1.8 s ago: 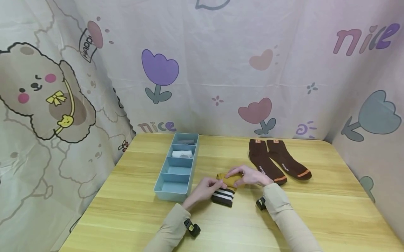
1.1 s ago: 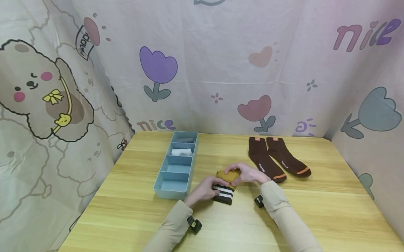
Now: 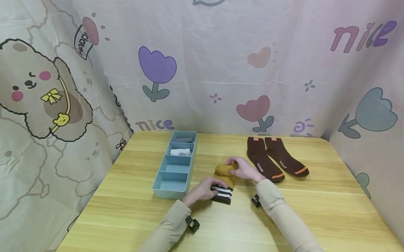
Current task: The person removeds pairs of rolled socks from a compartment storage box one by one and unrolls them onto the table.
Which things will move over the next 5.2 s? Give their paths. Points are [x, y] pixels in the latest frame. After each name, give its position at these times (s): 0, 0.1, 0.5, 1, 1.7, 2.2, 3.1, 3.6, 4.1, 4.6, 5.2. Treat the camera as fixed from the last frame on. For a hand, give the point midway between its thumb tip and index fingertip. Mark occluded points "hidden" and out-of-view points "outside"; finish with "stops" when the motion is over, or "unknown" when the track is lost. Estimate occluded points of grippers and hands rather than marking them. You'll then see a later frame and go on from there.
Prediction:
right hand: [224, 170] [224, 169] [223, 166] [222, 168] [223, 161] [223, 162] [222, 156] [222, 160] [222, 157] [225, 156] [226, 153]

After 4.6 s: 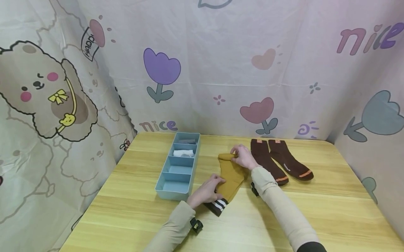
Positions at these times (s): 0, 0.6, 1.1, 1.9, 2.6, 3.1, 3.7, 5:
mustard sock with striped cuff: [232, 178] [233, 177] [233, 177] [233, 176] [233, 177] [231, 180] [229, 176] [234, 171]
left hand: [221, 191] [220, 193] [220, 193] [220, 194] [218, 193] [210, 191] [214, 182] [221, 164]
right hand: [228, 158] [229, 155] [231, 153] [225, 148] [223, 157] [230, 160] [237, 165] [249, 182]

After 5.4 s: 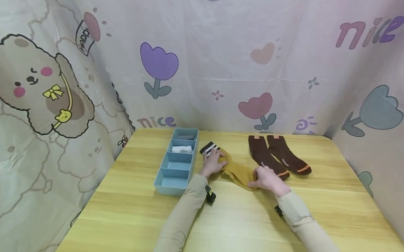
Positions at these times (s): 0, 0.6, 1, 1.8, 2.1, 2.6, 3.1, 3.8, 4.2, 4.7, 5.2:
mustard sock with striped cuff: [234, 169] [233, 170] [229, 167] [224, 166] [222, 163] [221, 160] [220, 158] [221, 157] [227, 151] [239, 155] [239, 156]
mustard sock with striped cuff: hidden [230, 180] [224, 178] [220, 177] [216, 176] [220, 169] stops
left hand: [222, 160] [224, 160] [217, 158] [213, 155] [208, 152] [207, 149] [208, 147] [208, 145] [215, 140] [227, 144] [226, 147]
right hand: [250, 185] [245, 180] [241, 181] [233, 181] [230, 180] [228, 176] [229, 172] [228, 169] [233, 165] [245, 169] [249, 169]

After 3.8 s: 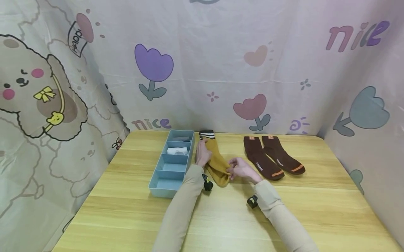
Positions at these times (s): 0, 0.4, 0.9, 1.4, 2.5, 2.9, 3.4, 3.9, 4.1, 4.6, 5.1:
mustard sock with striped cuff: [217, 157] [223, 152] [235, 155] [234, 156] [235, 155] [234, 156] [236, 157] [237, 156] [238, 157] stops
left hand: [203, 147] [211, 141] [223, 145] [221, 148] [221, 150] [223, 150] [224, 152] [222, 152] [222, 152] [222, 146] [220, 147]
right hand: [224, 170] [229, 165] [240, 170] [245, 169] [247, 173] [247, 173] [249, 171] [249, 171] [249, 171] [247, 167] [247, 164]

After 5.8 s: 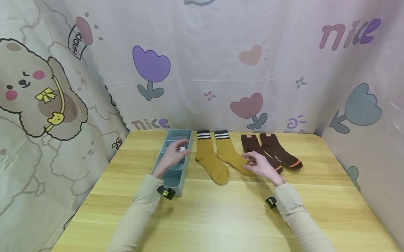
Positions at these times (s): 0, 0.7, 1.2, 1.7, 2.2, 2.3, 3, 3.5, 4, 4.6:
pair of white socks: [182, 149] [182, 149] [182, 149] [182, 149] [182, 149] [182, 149] [167, 156] [166, 156] [166, 153] [178, 154]
left hand: [184, 146] [155, 156] [153, 160] [153, 166] [153, 168] [153, 168] [153, 168] [152, 167] stops
right hand: [240, 163] [234, 161] [228, 161] [204, 157] [178, 153] [173, 153] [165, 158] [165, 160] [166, 155] [178, 153]

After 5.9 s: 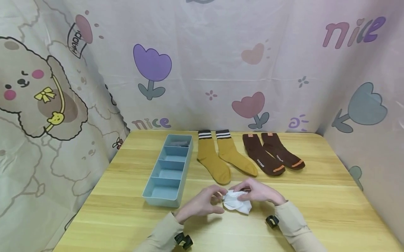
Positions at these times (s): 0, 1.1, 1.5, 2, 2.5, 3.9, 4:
pair of white socks: [237, 202] [238, 210] stops
left hand: [222, 205] [228, 218] [230, 222] [227, 224] [228, 225] [224, 224] [223, 224]
right hand: [232, 201] [235, 201] [235, 203] [234, 201] [233, 194] [246, 203] [248, 203]

